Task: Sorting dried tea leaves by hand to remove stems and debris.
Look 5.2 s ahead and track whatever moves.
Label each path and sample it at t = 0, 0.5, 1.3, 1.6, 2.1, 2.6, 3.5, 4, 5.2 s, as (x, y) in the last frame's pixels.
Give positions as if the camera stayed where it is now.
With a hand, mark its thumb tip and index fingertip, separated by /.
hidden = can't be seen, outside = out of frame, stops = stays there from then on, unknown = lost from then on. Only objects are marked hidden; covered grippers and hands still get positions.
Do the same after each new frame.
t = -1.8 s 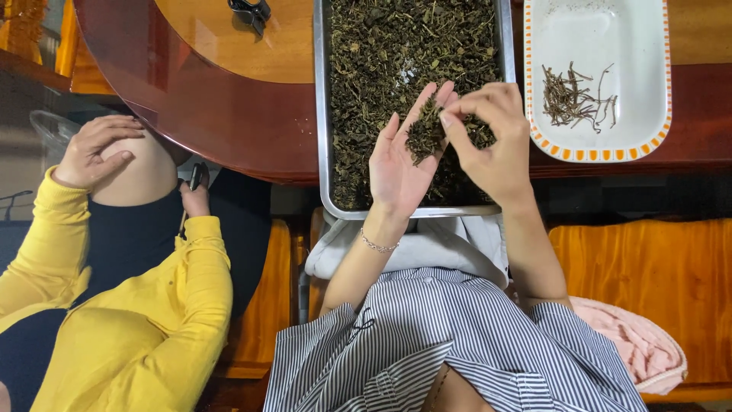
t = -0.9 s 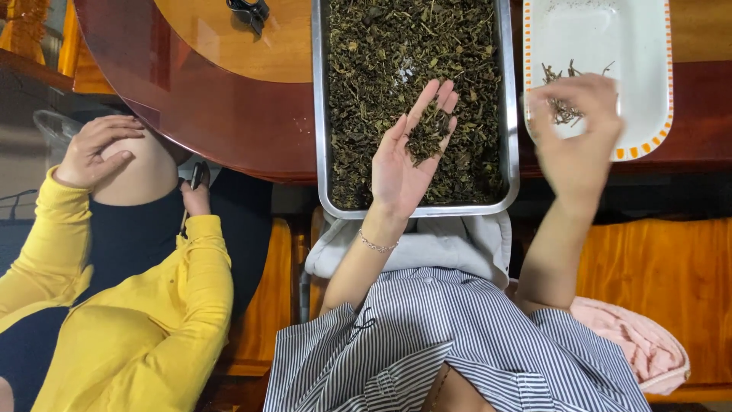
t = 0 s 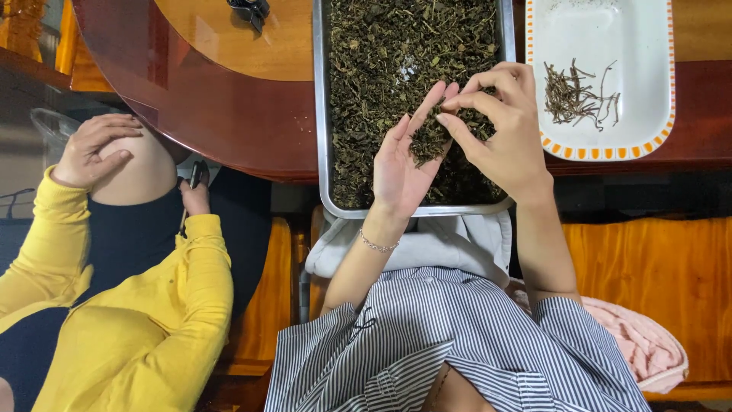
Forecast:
thin tea stem: hidden hidden (445, 106) (443, 108) (440, 112) (461, 108) hidden hidden hidden
left hand: (410, 113)/(442, 85) (413, 113)/(442, 84) (429, 121)/(444, 89) (421, 119)/(442, 89) (413, 117)/(440, 88) (410, 117)/(438, 87) (424, 122)/(433, 83) (412, 118)/(430, 82) (396, 112)/(434, 84)
right hand: (440, 112)/(446, 105) (448, 113)/(456, 111) (455, 103)/(459, 99) (451, 105)/(455, 100) (448, 110)/(452, 104) (464, 106)/(473, 102) (433, 145)/(433, 138) (429, 139)/(433, 133) (428, 129)/(440, 113)

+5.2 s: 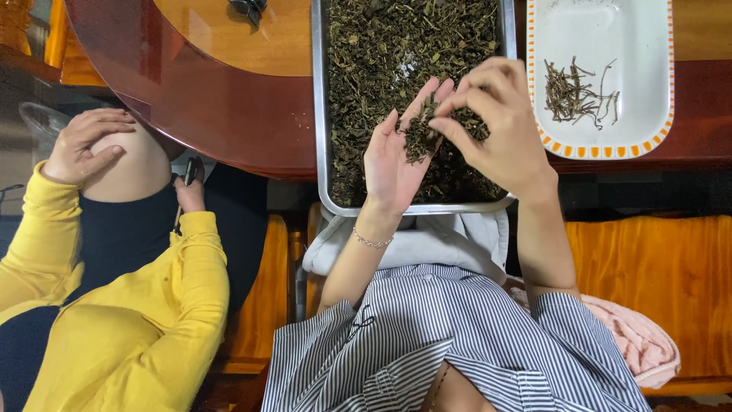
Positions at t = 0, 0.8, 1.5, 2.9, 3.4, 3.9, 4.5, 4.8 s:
handful of dried tea leaves: (421, 133) (427, 134) (421, 141) (407, 125) (415, 125) (422, 127) (423, 122) (423, 129)
short tea stem: hidden (483, 93) (606, 48) stops
left hand: (396, 108)/(435, 80) (397, 107)/(443, 87) (391, 114)/(434, 87) (382, 107)/(412, 66) (389, 110)/(410, 60) (410, 106)/(423, 70) (409, 104)/(406, 66) (395, 105)/(413, 72)
right hand: (428, 126)/(441, 110) (498, 82)/(506, 85) (426, 126)/(431, 120) (424, 131)/(410, 116) (430, 122)/(415, 121) (430, 109)/(413, 93) (461, 102)/(431, 69) (489, 107)/(449, 64)

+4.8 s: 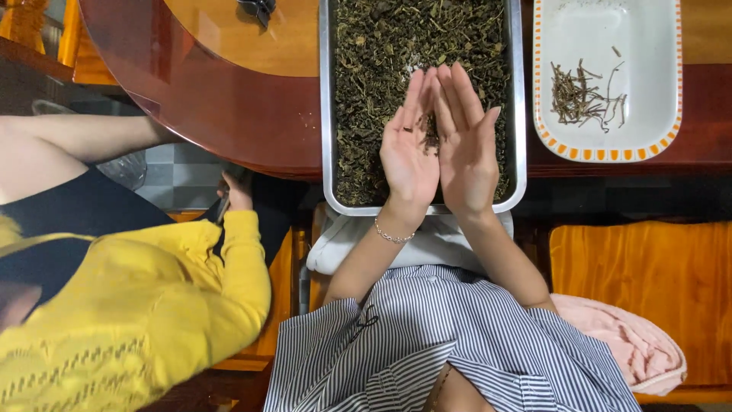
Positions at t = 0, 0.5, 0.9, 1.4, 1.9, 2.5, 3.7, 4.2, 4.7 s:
handful of dried tea leaves: hidden hidden hidden hidden hidden (446, 120) (433, 121) (416, 137) (412, 134)
left hand: (401, 108)/(420, 75) (381, 109)/(407, 67) (385, 107)/(422, 71) (367, 105)/(418, 67) (386, 117)/(379, 79) (399, 134)/(391, 101) (404, 105)/(429, 82) (401, 109)/(431, 85) (396, 109)/(425, 80)
right hand: (495, 110)/(455, 68) (442, 139)/(435, 135) (442, 122)/(439, 116) (454, 118)/(444, 117) (475, 139)/(467, 125) (433, 122)/(435, 98) (414, 135)/(402, 120) (441, 130)/(430, 116) (435, 152)/(439, 138)

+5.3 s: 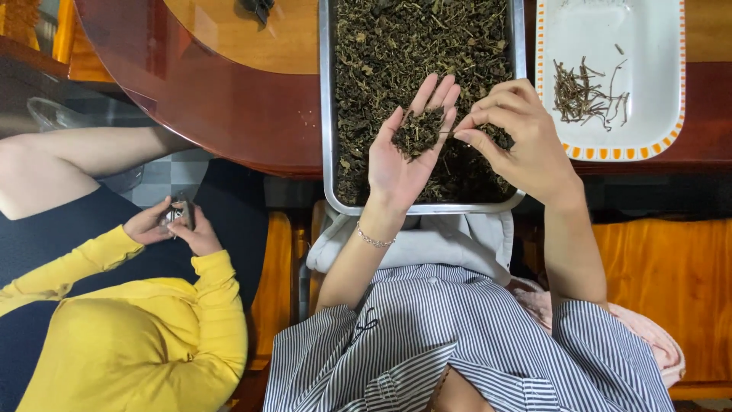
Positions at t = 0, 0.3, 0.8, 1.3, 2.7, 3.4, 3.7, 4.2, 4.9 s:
handful of dried tea leaves: (419, 132) (421, 131) (427, 130) (421, 124) (425, 129) (435, 131) stops
thin tea stem: (448, 133) (503, 111) hidden hidden hidden hidden hidden hidden hidden
left hand: (401, 105)/(434, 77) (397, 102)/(438, 76) (398, 101)/(441, 74) (392, 107)/(420, 67) (405, 109)/(426, 69) (415, 107)/(438, 72) (413, 108)/(438, 70) (412, 106)/(437, 69) (417, 109)/(442, 72)
right hand: (456, 137)/(459, 126) (515, 107)/(518, 103) (506, 117)/(521, 102) (415, 156)/(428, 138) (453, 131)/(458, 128) (468, 133)/(479, 122) (431, 140)/(439, 128) (497, 104)/(505, 106) (439, 130)/(447, 120)

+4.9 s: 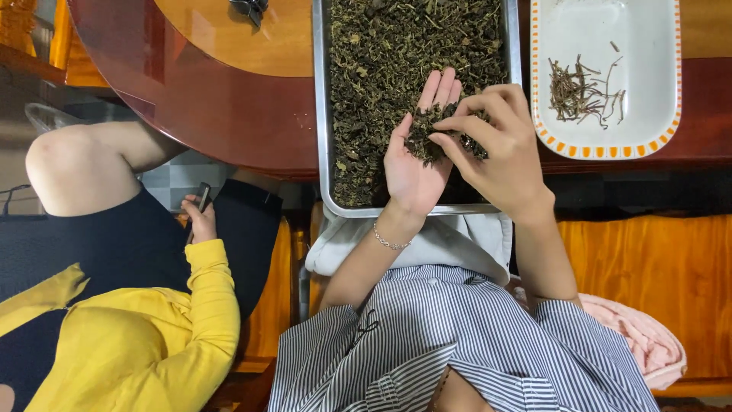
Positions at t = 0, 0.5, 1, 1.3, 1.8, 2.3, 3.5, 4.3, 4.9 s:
short brown tea stem: hidden hidden hidden hidden hidden hidden hidden (473, 81) (609, 52)
right hand: (434, 131)/(441, 121) (509, 94)/(508, 92) (489, 115)/(492, 106) (460, 121)/(464, 121) (589, 66)/(591, 72) (421, 146)/(429, 135) (439, 118)/(439, 114) (479, 85)/(480, 71) (462, 116)/(458, 106)

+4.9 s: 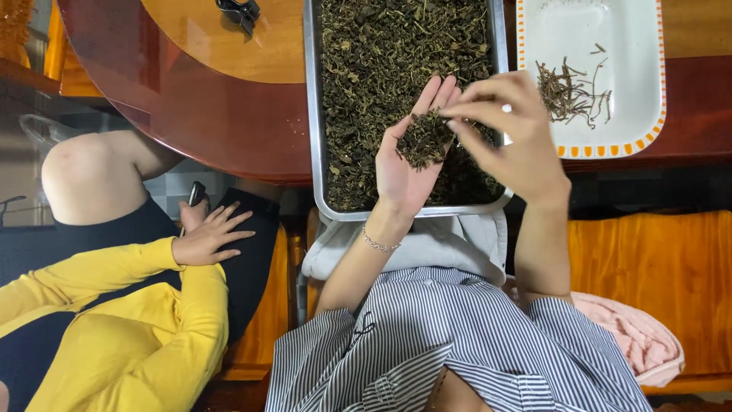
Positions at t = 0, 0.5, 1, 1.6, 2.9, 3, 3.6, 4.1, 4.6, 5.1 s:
handful of dried tea leaves: (423, 140) (422, 140) (421, 138) (413, 132) (405, 135) (407, 136) (414, 135) (414, 138) (414, 133) (405, 129)
left hand: (409, 114)/(436, 79) (411, 115)/(438, 82) (405, 115)/(435, 83) (390, 107)/(422, 77) (389, 107)/(419, 75) (393, 108)/(421, 75) (399, 110)/(425, 77) (397, 109)/(426, 77) (392, 108)/(424, 76) (377, 110)/(405, 77)
right hand: (453, 118)/(449, 108) (440, 121)/(444, 118) (461, 99)/(461, 94) (490, 111)/(490, 106) (416, 129)/(420, 123) (422, 122)/(423, 116) (432, 91)/(439, 93) (420, 118)/(420, 102) (437, 111)/(444, 103) (501, 109)/(516, 96)

